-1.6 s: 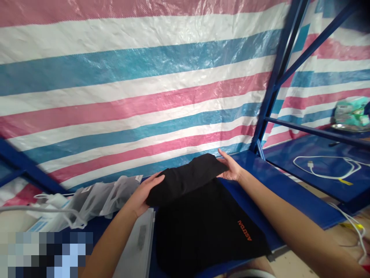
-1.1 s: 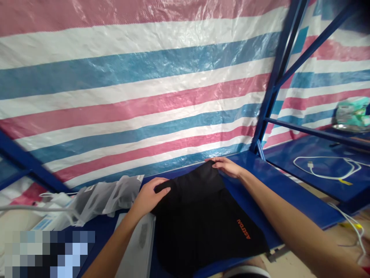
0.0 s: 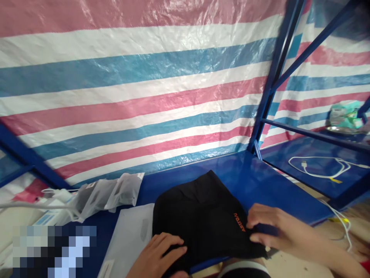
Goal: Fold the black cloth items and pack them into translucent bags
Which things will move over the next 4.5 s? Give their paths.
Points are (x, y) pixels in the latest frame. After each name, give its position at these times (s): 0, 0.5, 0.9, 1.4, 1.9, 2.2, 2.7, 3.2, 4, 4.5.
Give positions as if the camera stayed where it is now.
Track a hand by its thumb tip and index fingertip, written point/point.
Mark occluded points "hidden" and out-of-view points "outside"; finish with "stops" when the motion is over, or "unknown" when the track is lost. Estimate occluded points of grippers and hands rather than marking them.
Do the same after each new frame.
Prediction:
translucent zip bag: (125, 191) (125, 191) (125, 191) (140, 183) (182, 162) (181, 167) (187, 164) stops
left hand: (180, 266)/(190, 248) (187, 246)/(192, 218) (144, 196)/(142, 187) (136, 178)/(142, 173) (178, 163)/(182, 160) (185, 173)/(191, 170) (177, 173)/(181, 169) (187, 178)/(189, 177) (186, 177)/(189, 176) (181, 175)/(188, 172)
right hand: (253, 239)/(248, 234) (226, 224)/(226, 220) (212, 201)/(212, 200) (197, 173)/(196, 173) (199, 169)/(196, 158) (197, 172)/(194, 172) (206, 163)/(203, 163) (192, 180)/(189, 179) (197, 176)/(194, 175) (205, 168)/(202, 166)

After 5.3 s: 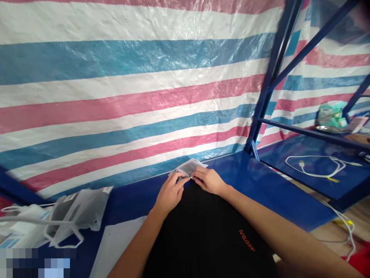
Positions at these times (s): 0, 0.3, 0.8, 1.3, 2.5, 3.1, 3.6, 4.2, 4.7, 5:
translucent zip bag: (190, 168) (191, 169) (190, 169) (191, 170) (186, 166) (186, 172) (189, 165) (185, 171) (174, 167) (177, 165)
black cloth with orange logo: hidden hidden hidden hidden (189, 170) (185, 176) (192, 166) (200, 169) (197, 175) (198, 172)
left hand: (180, 186)/(192, 180) (181, 186)/(192, 181) (183, 185)/(191, 182) (185, 185)/(190, 182) (178, 178)/(181, 176) (179, 181)/(185, 170) (178, 177)/(181, 175) (171, 175)/(171, 186) (163, 174)/(167, 181) (170, 174)/(170, 172)
right hand: (194, 180)/(190, 178) (193, 180)/(190, 180) (193, 181)/(190, 180) (193, 181)/(191, 180) (204, 167)/(200, 167) (195, 179)/(186, 175) (201, 166)/(195, 164) (199, 166)/(196, 164) (199, 170)/(194, 171) (198, 172)/(195, 167)

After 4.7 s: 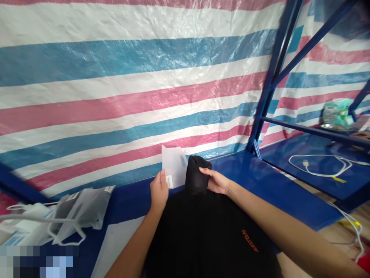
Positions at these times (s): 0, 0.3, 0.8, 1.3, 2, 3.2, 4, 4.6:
translucent zip bag: (175, 166) (178, 164) (181, 169) (183, 168) (175, 164) (170, 176) (179, 170) (184, 165)
black cloth with orange logo: (198, 175) (198, 171) (198, 172) (198, 172) (201, 166) (193, 186) (194, 183) (209, 160)
left hand: (164, 173)/(167, 180) (170, 173)/(171, 171) (177, 175)/(173, 168) (174, 175)/(177, 172) (168, 173)/(169, 176) (183, 181)/(189, 178) (182, 178)/(186, 177) (174, 173)/(175, 172)
right hand: (200, 169)/(195, 170) (198, 171)/(196, 166) (205, 176)/(195, 167) (207, 176)/(195, 167) (204, 173)/(199, 164) (199, 186)/(183, 181) (206, 183)/(186, 179) (209, 164)/(206, 155)

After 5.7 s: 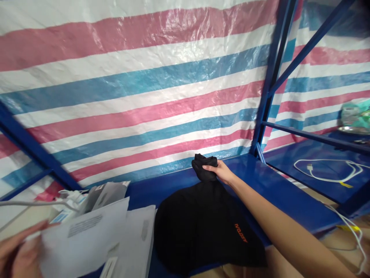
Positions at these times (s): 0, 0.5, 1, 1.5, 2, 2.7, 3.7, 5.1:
translucent zip bag: hidden hidden (121, 245) (130, 235) stops
black cloth with orange logo: (205, 168) (206, 168) (204, 169) (206, 168) (188, 176) (199, 168) hidden (207, 234)

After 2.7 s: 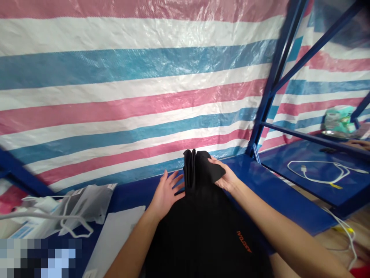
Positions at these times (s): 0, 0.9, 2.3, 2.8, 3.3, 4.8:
black cloth with orange logo: (199, 170) hidden (211, 241) (234, 262) (237, 250) (205, 226)
left hand: (167, 170)/(179, 171) (146, 222)/(146, 198) (161, 223)/(167, 215) (179, 240)/(183, 210) (153, 252)/(158, 239) (175, 257)/(188, 243)

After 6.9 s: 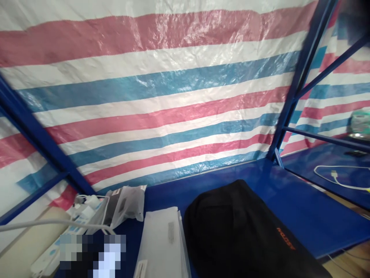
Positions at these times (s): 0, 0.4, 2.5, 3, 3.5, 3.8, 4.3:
translucent bag containing black cloth: (129, 204) (129, 204) (149, 191) (221, 178) (214, 179) (215, 178) (226, 180)

